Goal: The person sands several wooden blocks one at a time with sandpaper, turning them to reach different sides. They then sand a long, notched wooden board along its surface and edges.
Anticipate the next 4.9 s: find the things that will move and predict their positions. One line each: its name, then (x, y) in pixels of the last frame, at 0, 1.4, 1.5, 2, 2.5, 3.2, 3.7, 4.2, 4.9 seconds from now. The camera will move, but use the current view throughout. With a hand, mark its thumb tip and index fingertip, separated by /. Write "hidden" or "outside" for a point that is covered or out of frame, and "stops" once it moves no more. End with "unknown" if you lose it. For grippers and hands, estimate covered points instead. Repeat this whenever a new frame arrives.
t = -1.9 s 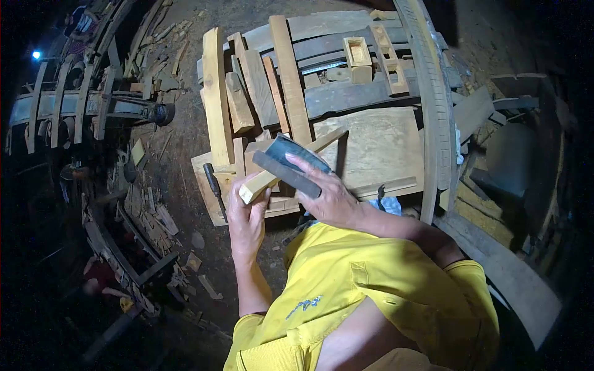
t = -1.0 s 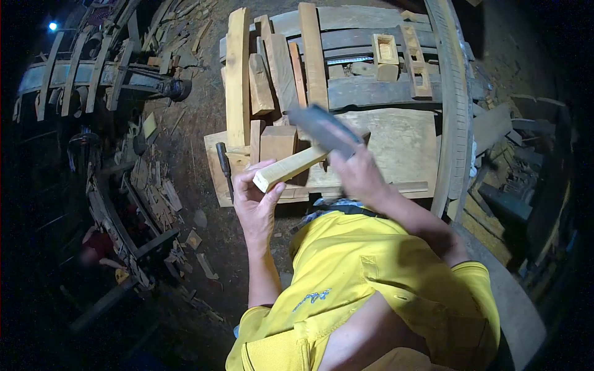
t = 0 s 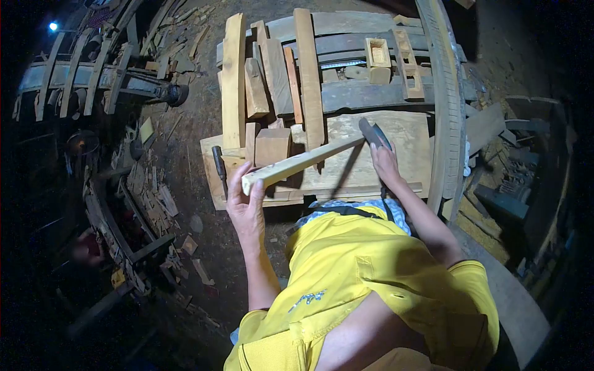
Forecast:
folded dark sandpaper: (374, 134) (339, 127) (306, 147) (326, 150) (359, 131) (377, 147) (376, 147) (378, 148) (382, 168)
pale slim wooden stick: (308, 159) (313, 161) (302, 171) (312, 164) (314, 165) (316, 164) (276, 78) (298, 80) (299, 82)
left hand: (263, 181)/(246, 166) (277, 188)/(256, 166) (281, 190)/(261, 170) (275, 192)/(258, 173) (267, 184)/(248, 164) (270, 184)/(256, 175) (280, 130)/(261, 117) (329, 144)/(326, 131) (446, 210)/(445, 203)
right hand: (372, 145)/(376, 153) (343, 155)/(351, 163) (321, 178)/(328, 180) (337, 172)/(334, 166) (360, 147)/(365, 158) (381, 160)/(383, 163) (379, 163)/(382, 166) (377, 165)/(379, 157) (376, 187)/(379, 183)

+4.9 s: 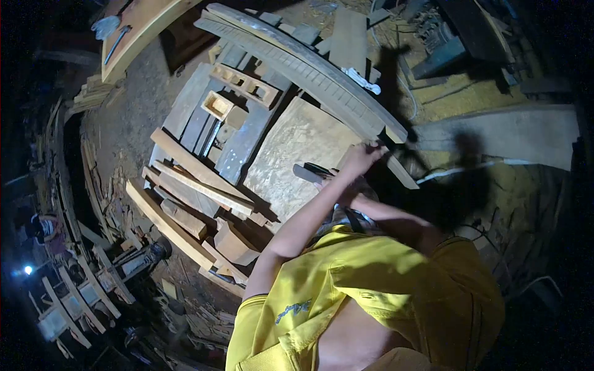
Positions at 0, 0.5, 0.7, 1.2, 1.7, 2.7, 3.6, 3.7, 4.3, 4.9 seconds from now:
folded dark sandpaper: (311, 173) (313, 178) (312, 178) (318, 170) (262, 115) (224, 260) (173, 230) (175, 237) (191, 136) outside
long notched wooden board: (302, 74) (313, 76) (303, 70) (276, 83) (238, 120) (212, 322) (194, 302) (194, 301) (186, 298) (197, 311)
left hand: (380, 150)/(376, 144) (377, 122)/(392, 122) (375, 122)/(389, 124) (350, 154)/(356, 156) (287, 227)/(286, 217) outside outside outside outside outside
right hand: (321, 190)/(321, 183) (322, 190)/(331, 191) (322, 187)/(329, 187) (331, 173)/(335, 173) (265, 104)/(257, 111) (235, 261)/(248, 252) (198, 240)/(189, 238) (198, 243)/(188, 240) (193, 143)/(204, 142) outside

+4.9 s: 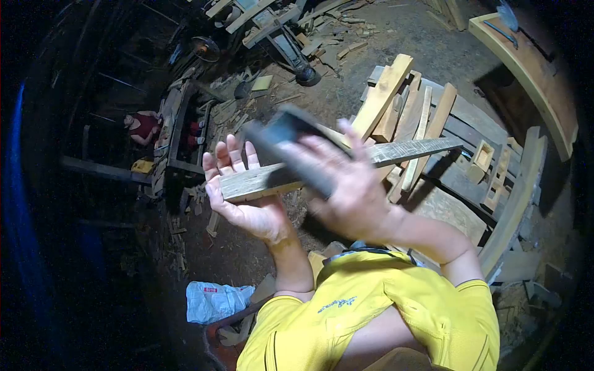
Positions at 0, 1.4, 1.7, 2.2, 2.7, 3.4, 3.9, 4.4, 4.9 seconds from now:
folded dark sandpaper: (292, 148) (466, 139) (442, 119) (296, 160) (461, 150) (439, 125) (314, 155) (466, 159) (464, 159)
long notched wooden board: (371, 156) (371, 155) (333, 163) (385, 159) (376, 152) (346, 161) (385, 160) (381, 152) (374, 148)
left hand: (208, 184)/(209, 157) (219, 185)/(232, 168) (215, 186)/(236, 166) (215, 194)/(235, 161) (214, 176)/(238, 143) (212, 180)/(241, 159) (214, 192)/(225, 138) (218, 174)/(231, 121) (237, 151)/(273, 137)
right hand: (309, 190)/(298, 166) (459, 142)/(459, 148) (442, 130)/(443, 141) (309, 195)/(290, 175) (454, 157)/(456, 161) (435, 137)/(436, 146) (331, 195)/(319, 176) (460, 164)/(461, 168) (456, 165)/(456, 173)

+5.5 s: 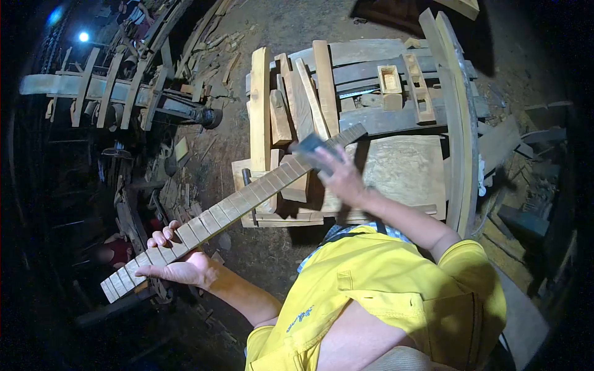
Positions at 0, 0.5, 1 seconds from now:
folded dark sandpaper: (314, 153) (332, 128) (286, 170)
long notched wooden board: (251, 197) (229, 219) (237, 222)
left hand: (136, 274)/(155, 246) (150, 296)/(149, 256) (156, 308)/(152, 269)
right hand: (325, 175)/(324, 172) (335, 148)/(340, 150) (304, 196)/(301, 194)

